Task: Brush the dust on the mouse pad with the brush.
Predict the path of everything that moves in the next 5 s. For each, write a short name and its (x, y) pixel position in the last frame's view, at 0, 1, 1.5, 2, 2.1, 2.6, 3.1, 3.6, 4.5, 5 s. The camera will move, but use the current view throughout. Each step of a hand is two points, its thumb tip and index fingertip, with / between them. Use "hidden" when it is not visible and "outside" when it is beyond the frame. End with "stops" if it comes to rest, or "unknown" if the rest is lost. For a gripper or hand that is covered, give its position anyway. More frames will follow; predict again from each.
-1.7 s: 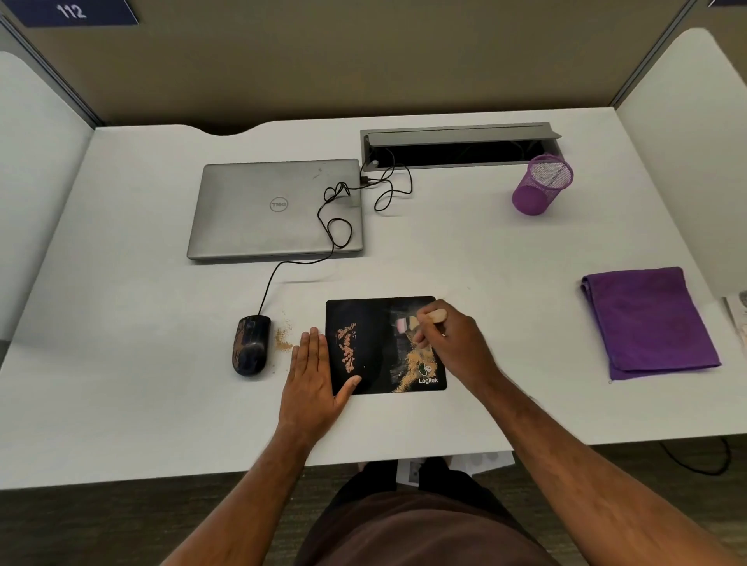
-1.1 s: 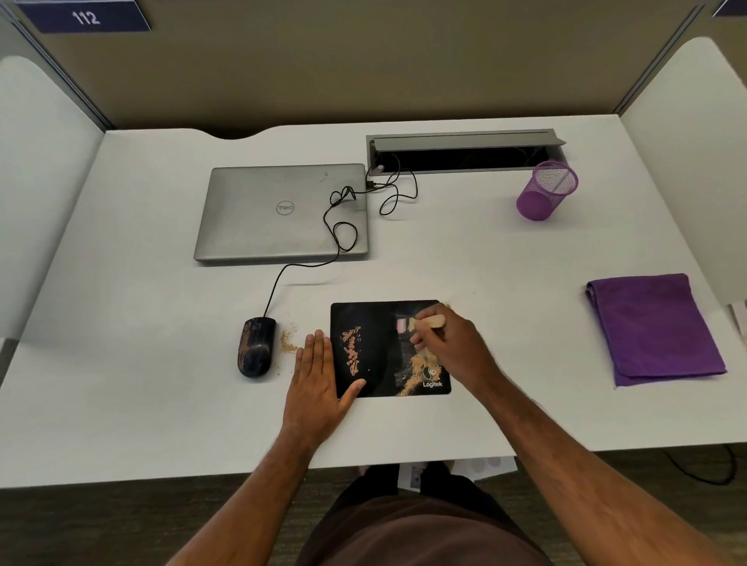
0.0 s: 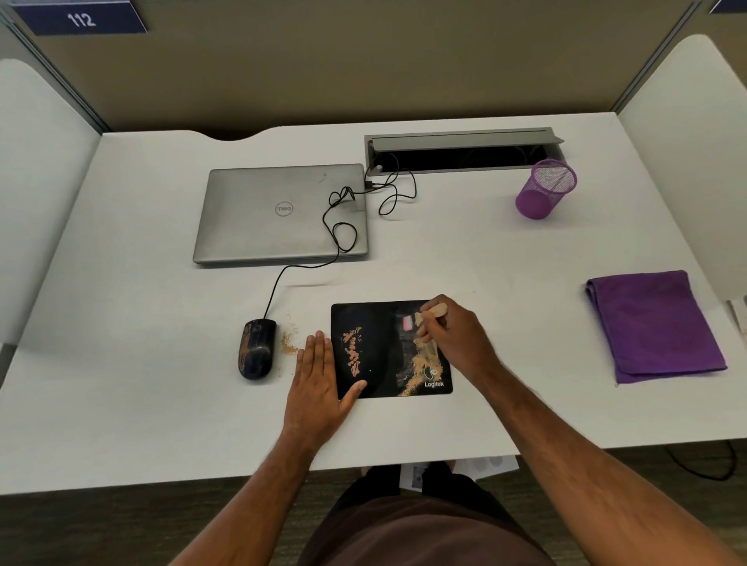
small wooden brush with pink bristles: (424, 316) (439, 316) (449, 323) (457, 323) (452, 330) (446, 334) (448, 336) (457, 338) (476, 342) (475, 345)
right hand: (428, 311)/(426, 316) (445, 314)/(440, 318) (451, 321)/(449, 324) (457, 322)/(454, 326) (453, 327)/(451, 330) (450, 331)/(448, 335) (449, 334)/(448, 338) (456, 336)/(455, 340) (476, 339)/(475, 341) (472, 340)/(472, 343)

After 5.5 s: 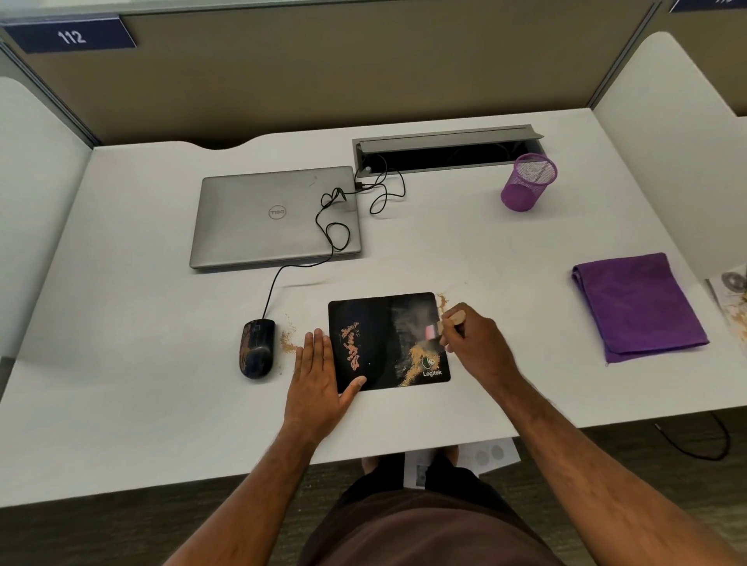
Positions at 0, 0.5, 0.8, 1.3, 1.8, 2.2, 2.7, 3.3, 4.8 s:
small wooden brush with pink bristles: (445, 324) (441, 324) (454, 319) (463, 312) (454, 307) (453, 298) (438, 294) (448, 288) (418, 311)
right hand: (444, 320)/(444, 325) (445, 318)/(443, 325) (456, 315)/(454, 320) (462, 310)/(458, 313) (456, 305)/(451, 308) (456, 296)/(450, 299) (442, 293)/(437, 297) (450, 291)/(444, 291) (415, 311)/(411, 312)

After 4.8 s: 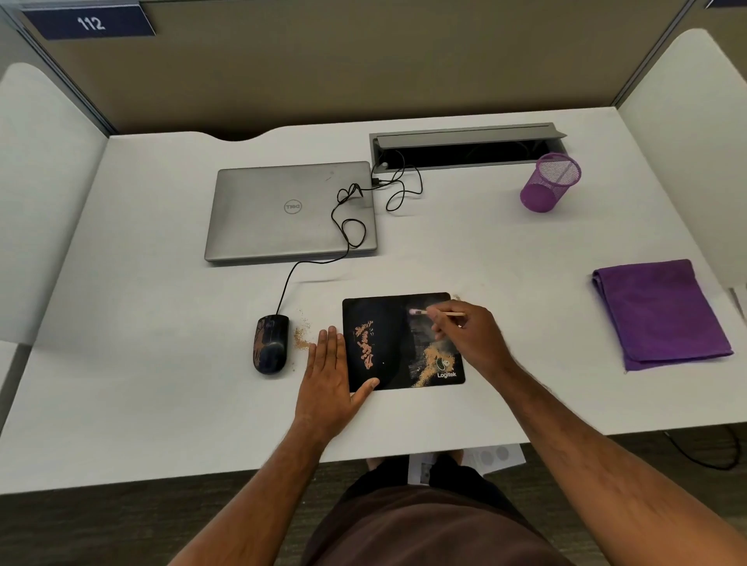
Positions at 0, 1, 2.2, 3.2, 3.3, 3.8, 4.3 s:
small wooden brush with pink bristles: (437, 313) (443, 330) (459, 337) (486, 334) (484, 332) (483, 328) (462, 327)
right hand: (433, 313)/(429, 313) (444, 330)/(444, 328) (458, 337)/(462, 335) (486, 333)/(491, 333) (481, 329)/(484, 330) (485, 324)/(486, 327) (462, 328)/(462, 327)

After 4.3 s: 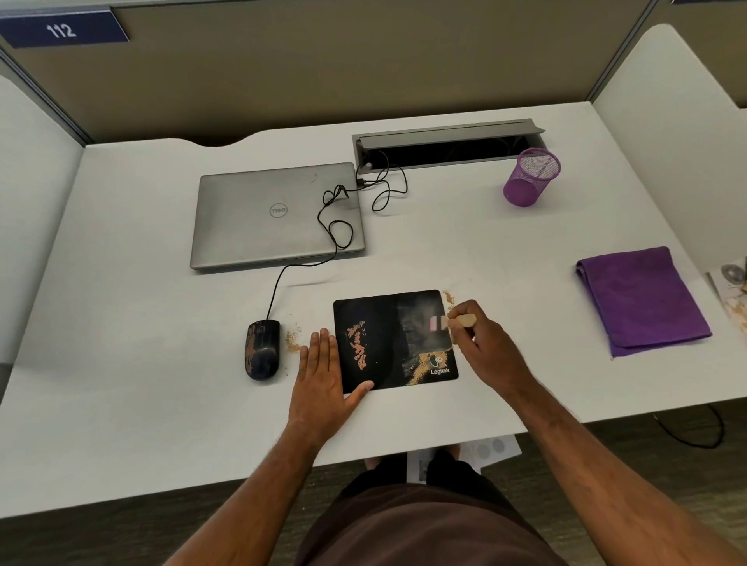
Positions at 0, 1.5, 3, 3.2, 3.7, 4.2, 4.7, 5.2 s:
small wooden brush with pink bristles: (452, 322) (441, 350) (471, 348) (459, 355) (462, 357) (466, 360) (438, 367) (446, 368)
right hand: (452, 323)/(452, 322) (442, 353)/(442, 348) (469, 349)/(468, 348) (462, 355)/(462, 352) (460, 358)/(462, 356) (463, 359)/(466, 358) (437, 369)/(436, 366) (443, 368)/(444, 363)

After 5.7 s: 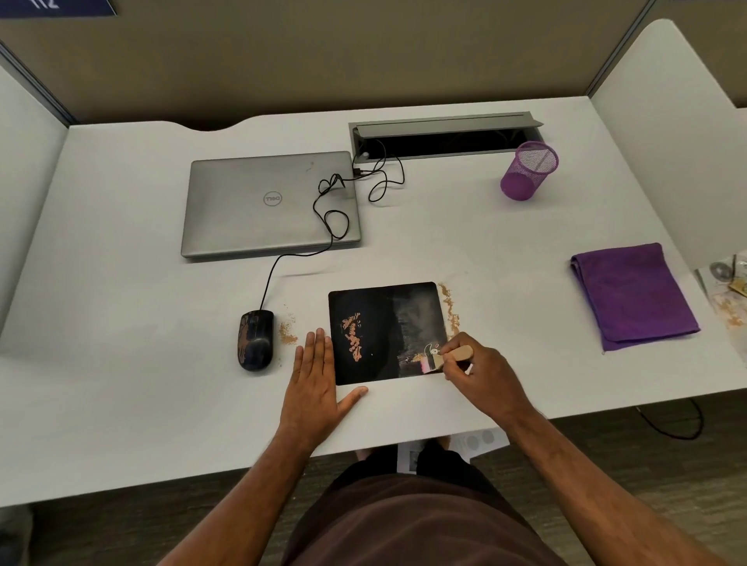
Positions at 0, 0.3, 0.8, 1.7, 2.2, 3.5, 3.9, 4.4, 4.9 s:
small wooden brush with pink bristles: (446, 358) (422, 366) (427, 360) (468, 342) (477, 341) (449, 363) (460, 357) (474, 347) (469, 342)
right hand: (443, 359)/(444, 353) (423, 367)/(423, 360) (424, 362)/(426, 356) (464, 341)/(467, 341) (477, 339)/(478, 338) (452, 362)/(452, 358) (460, 360)/(459, 357) (472, 350)/(475, 346) (470, 339)/(473, 338)

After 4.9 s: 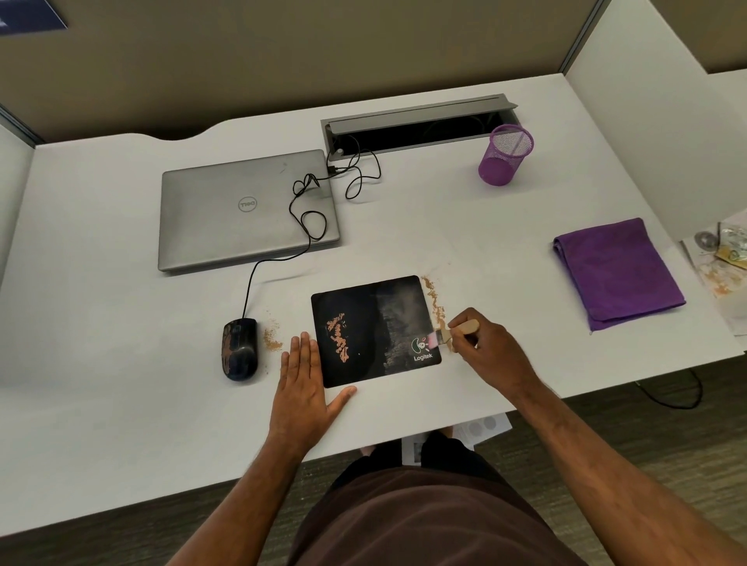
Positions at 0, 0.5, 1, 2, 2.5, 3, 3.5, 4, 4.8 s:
small wooden brush with pink bristles: (453, 334) (459, 309) (453, 298) (419, 354) (413, 355) (422, 357) (418, 353) (426, 353) (424, 336)
right hand: (454, 331)/(456, 329) (461, 307)/(459, 310) (456, 293)/(455, 300) (419, 362)/(414, 356) (412, 361)/(411, 358) (415, 360)/(416, 358) (415, 358)/(413, 356) (418, 360)/(417, 360) (426, 334)/(425, 337)

